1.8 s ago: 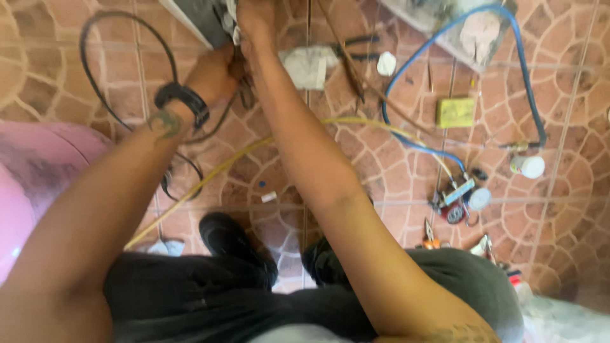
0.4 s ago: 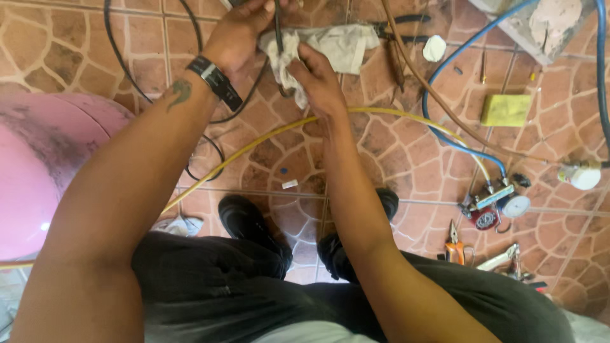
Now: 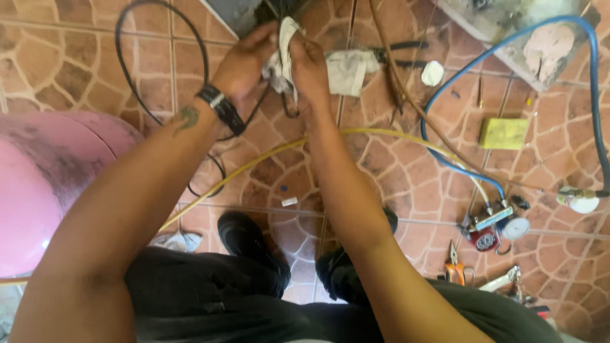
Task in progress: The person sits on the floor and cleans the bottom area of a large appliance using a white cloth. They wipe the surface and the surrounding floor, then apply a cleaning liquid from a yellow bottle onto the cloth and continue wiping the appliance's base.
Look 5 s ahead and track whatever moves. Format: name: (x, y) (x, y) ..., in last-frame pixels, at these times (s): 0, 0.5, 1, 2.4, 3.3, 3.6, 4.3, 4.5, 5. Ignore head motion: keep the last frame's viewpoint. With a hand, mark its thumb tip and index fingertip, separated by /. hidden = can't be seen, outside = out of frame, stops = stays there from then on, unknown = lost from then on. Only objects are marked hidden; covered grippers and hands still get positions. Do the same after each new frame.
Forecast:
crumpled white wiping cloth: (283, 57) (290, 94) (312, 103) (294, 111) (265, 90) (282, 99) (275, 104) stops
left hand: (275, 37)/(287, 23) (271, 32)/(287, 34) (268, 28)/(275, 34) (277, 50)/(281, 51) (264, 92)/(253, 89) (258, 83)/(256, 84) (265, 86)/(260, 88) (263, 92)/(264, 98) (272, 92)/(271, 93)
right hand: (290, 32)/(276, 38) (293, 91)/(282, 76) (316, 96)/(311, 80) (308, 87)/(299, 79) (272, 88)/(270, 86) (295, 90)/(284, 86) (279, 107)/(276, 97) (289, 98)/(277, 99) (287, 90)/(277, 85)

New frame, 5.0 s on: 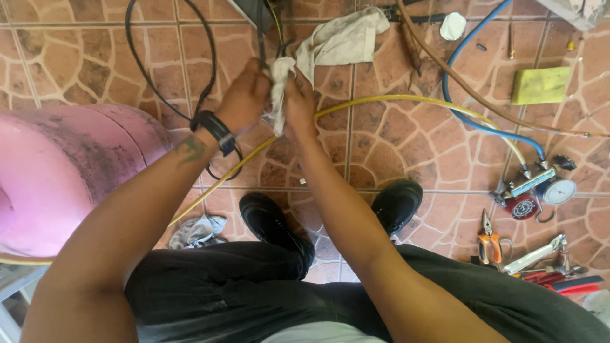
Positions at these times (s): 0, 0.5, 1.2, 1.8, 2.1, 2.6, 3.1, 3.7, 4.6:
crumpled white wiping cloth: (279, 88) (298, 91) (274, 65) (277, 55) (273, 73) (274, 72) (294, 48) (275, 72) (277, 44)
left hand: (267, 76)/(267, 76) (272, 91)/(274, 62) (258, 54)/(268, 33) (251, 67)/(270, 43) (258, 57)/(264, 39) (276, 77)/(268, 67) (280, 84)/(272, 71) (269, 88)/(268, 78) (278, 69)/(275, 76)
right hand: (286, 71)/(275, 66) (315, 70)/(292, 65) (278, 63)/(277, 41) (293, 38)/(277, 35) (286, 50)/(268, 48) (289, 50)/(274, 47) (310, 29)/(295, 25) (282, 57)/(275, 51) (300, 27)/(284, 27)

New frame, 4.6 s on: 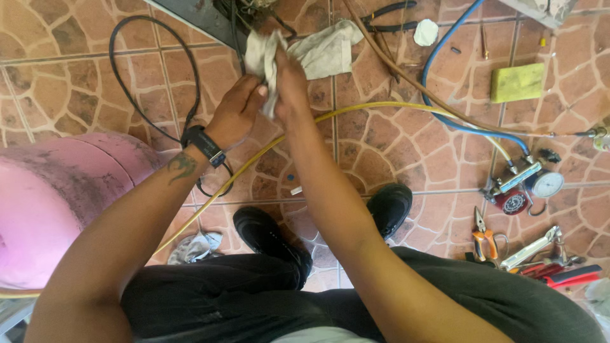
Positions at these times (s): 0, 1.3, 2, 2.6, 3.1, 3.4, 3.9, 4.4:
crumpled white wiping cloth: (264, 65) (281, 78) (282, 69) (289, 74) (280, 59) (278, 66) (275, 62) (278, 71)
left hand: (263, 90)/(261, 96) (252, 106)/(244, 109) (262, 68)/(260, 68) (260, 66)/(256, 69) (257, 67)/(259, 66) (251, 70)/(254, 67) stops
right hand: (284, 47)/(269, 48) (292, 56)/(281, 54) (280, 55)/(276, 42) (279, 52)/(274, 43) (271, 24)/(262, 25) (272, 42)/(272, 30) (260, 32)/(266, 34) (281, 48)/(272, 45)

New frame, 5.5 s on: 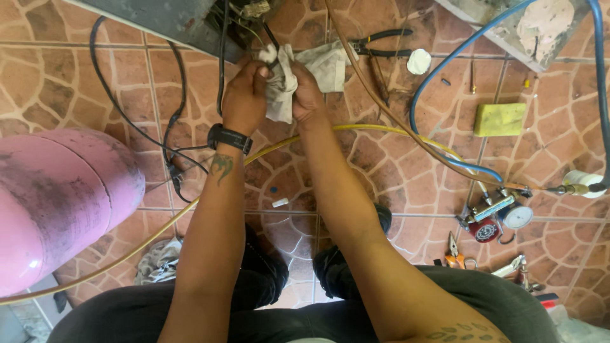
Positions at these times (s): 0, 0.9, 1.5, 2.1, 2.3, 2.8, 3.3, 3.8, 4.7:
crumpled white wiping cloth: (280, 84) (275, 78) (285, 80) (269, 74) (268, 68) (296, 79) (273, 81) (272, 73) (274, 91)
small white wire connector: (255, 10) (258, 51) (261, 48) (263, 46) (264, 45) (266, 42) (264, 41) stops
left hand: (263, 67)/(267, 65) (247, 45)/(257, 42) (255, 58)/(250, 44) (256, 68)/(247, 46) (259, 67)/(248, 42) (264, 51)/(257, 43) (255, 45)/(262, 35) (249, 52)/(255, 41) (244, 46)/(253, 32)
right hand: (285, 49)/(271, 46) (270, 54)/(271, 42) (311, 48)/(298, 42) (269, 48)/(263, 43) (270, 50)/(267, 40) (327, 54)/(307, 47) (268, 42)/(275, 25) (280, 40)/(280, 17) (283, 60)/(280, 48)

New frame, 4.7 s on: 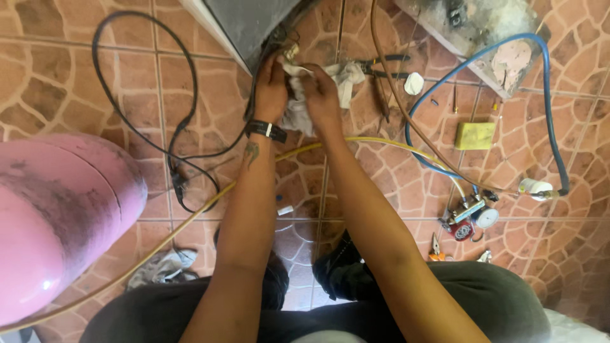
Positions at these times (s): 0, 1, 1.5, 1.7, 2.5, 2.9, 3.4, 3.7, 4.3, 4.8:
crumpled white wiping cloth: (297, 95) (299, 81) (289, 86) (295, 76) (295, 90) (295, 92) (303, 69) (306, 67) (303, 70) (297, 79)
right hand: (310, 68)/(306, 57) (309, 57)/(307, 37) (298, 59)/(291, 45) (307, 65)/(305, 51) (307, 57)/(305, 53) (293, 57)/(295, 59) (297, 60)/(300, 56) (296, 57)/(297, 55) (297, 56)/(300, 52) (302, 53)/(301, 49)

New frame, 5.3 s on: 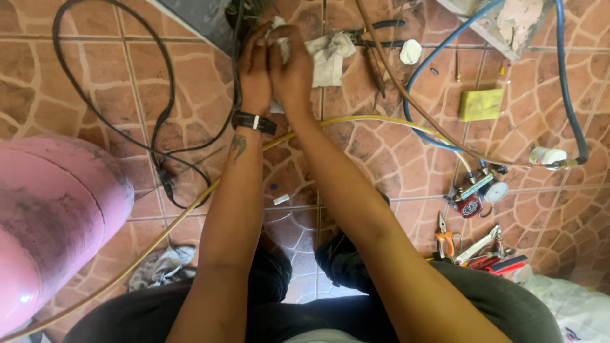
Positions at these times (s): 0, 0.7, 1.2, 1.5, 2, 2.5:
crumpled white wiping cloth: (281, 46) (276, 55) (256, 40) (244, 31) (257, 22) (271, 11)
left hand: (259, 45)/(269, 29) (262, 63)/(259, 43) (257, 71)/(247, 54) (266, 67)/(253, 50) (268, 67)/(244, 53) (256, 56)/(235, 25)
right hand: (279, 49)/(280, 42) (270, 22)/(272, 9) (235, 11)/outside (237, 22)/(237, 2) (237, 13)/outside (266, 11)/(275, 2)

